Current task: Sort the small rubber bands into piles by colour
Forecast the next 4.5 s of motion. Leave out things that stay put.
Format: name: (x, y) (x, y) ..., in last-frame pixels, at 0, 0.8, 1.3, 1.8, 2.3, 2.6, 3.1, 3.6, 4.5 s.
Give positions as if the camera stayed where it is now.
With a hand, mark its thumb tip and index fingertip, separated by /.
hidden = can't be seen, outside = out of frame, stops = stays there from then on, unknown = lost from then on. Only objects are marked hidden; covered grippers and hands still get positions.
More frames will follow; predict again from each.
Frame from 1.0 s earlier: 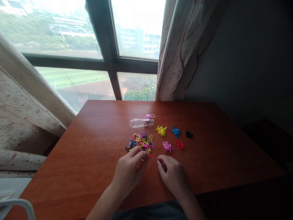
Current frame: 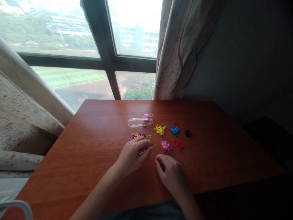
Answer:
blue rubber band: hidden (145, 156) (146, 158) (161, 147) (177, 133) hidden hidden hidden hidden
red rubber band: hidden hidden hidden hidden hidden hidden hidden (147, 160) (179, 146)
left hand: (152, 147)/(154, 147) (135, 162)/(138, 162) stops
right hand: (159, 161)/(156, 163) (149, 160)/(146, 162) (150, 161)/(147, 162) (163, 150)/(161, 150) (179, 133)/(179, 135) (178, 137)/(177, 138) (153, 161)/(151, 163) (149, 160)/(150, 162) (182, 149)/(182, 150)

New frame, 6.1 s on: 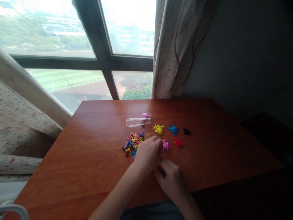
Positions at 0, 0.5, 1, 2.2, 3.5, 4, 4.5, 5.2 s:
red rubber band: hidden hidden hidden (137, 166) (179, 142) hidden hidden hidden
left hand: (160, 146)/(160, 149) (160, 145)/(160, 147) (156, 143)/(156, 145) (133, 169)/(136, 169) (177, 142)/(178, 141) (139, 149)/(142, 149) (132, 161)/(135, 160) (132, 160)/(135, 159)
right hand: (159, 166)/(157, 172) (158, 166)/(157, 172) (158, 165)/(155, 168) (153, 162)/(151, 164) (157, 163)/(153, 166) (153, 161)/(150, 163) (152, 154)/(149, 153) (150, 156)/(148, 158)

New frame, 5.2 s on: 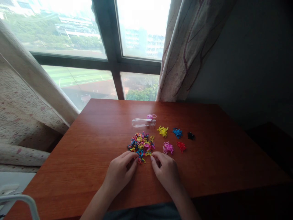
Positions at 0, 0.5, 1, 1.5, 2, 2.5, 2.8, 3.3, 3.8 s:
yellow rubber band: (150, 154) (151, 157) (154, 153) (158, 144) (165, 130) hidden hidden hidden hidden
right hand: (154, 157)/(151, 159) (155, 157)/(153, 159) (158, 155)/(156, 157) (162, 147)/(160, 148) (168, 130)/(166, 130) (161, 152)/(157, 153) (157, 158)/(153, 159) (152, 160)/(149, 161) (154, 161)/(151, 162)

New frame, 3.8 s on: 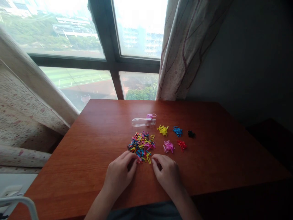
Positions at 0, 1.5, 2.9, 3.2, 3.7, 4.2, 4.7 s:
red rubber band: (138, 161) (176, 140) hidden hidden hidden hidden hidden
black rubber band: hidden hidden hidden (144, 154) (143, 153) (174, 146) (194, 133)
left hand: (136, 160)/(137, 161) (170, 141)/(172, 142) (136, 160)/(140, 160) stops
right hand: (155, 160)/(152, 161) (155, 164)/(153, 168) (147, 156)/(145, 156) (145, 156)/(143, 154) (145, 154)/(143, 156) (176, 143)/(176, 143) (196, 131)/(195, 130)

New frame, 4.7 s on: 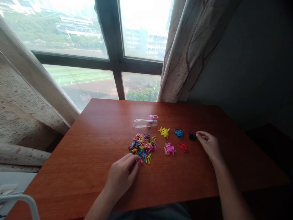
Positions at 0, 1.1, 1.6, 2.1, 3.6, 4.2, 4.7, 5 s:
blue rubber band: (146, 159) (146, 159) (146, 159) (146, 159) (148, 163) (182, 136) hidden hidden
yellow rubber band: hidden hidden hidden (145, 159) (146, 161) (144, 159) (145, 159) (156, 142)
left hand: (138, 162)/(141, 162) (138, 162)/(141, 161) (139, 162)/(141, 161) (138, 162)/(141, 162) (143, 164)/(145, 166) (140, 162)/(142, 162) (141, 161)/(143, 162) (154, 143)/(154, 144)
right hand: (197, 134)/(196, 133) (155, 159)/(151, 158) (154, 158)/(152, 159) (155, 158)/(152, 160) (151, 164)/(150, 167) (184, 136)/(183, 138) (184, 141)/(182, 142) (164, 163)/(160, 165)

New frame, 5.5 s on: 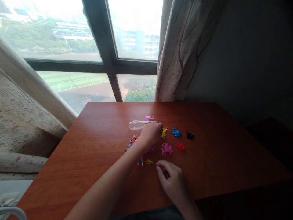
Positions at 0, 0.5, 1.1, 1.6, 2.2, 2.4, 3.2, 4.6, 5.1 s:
yellow rubber band: (148, 162) (148, 162) (148, 162) (148, 162) (144, 160) (143, 161) (159, 129) hidden hidden
left hand: (160, 129)/(161, 131) (150, 135)/(151, 135) (132, 166)/(136, 165) (134, 167)/(137, 165) (141, 163)/(144, 163) (140, 163)/(142, 164) (158, 134)/(157, 135) (137, 165)/(139, 164) (136, 164)/(139, 163)
right hand: (160, 168)/(155, 168) (160, 168)/(156, 168) (156, 164)/(152, 166) (152, 163)/(149, 165) (152, 163)/(149, 165) (152, 164)/(149, 166) (153, 165)/(149, 167) (151, 153)/(150, 152) (151, 156)/(148, 158)

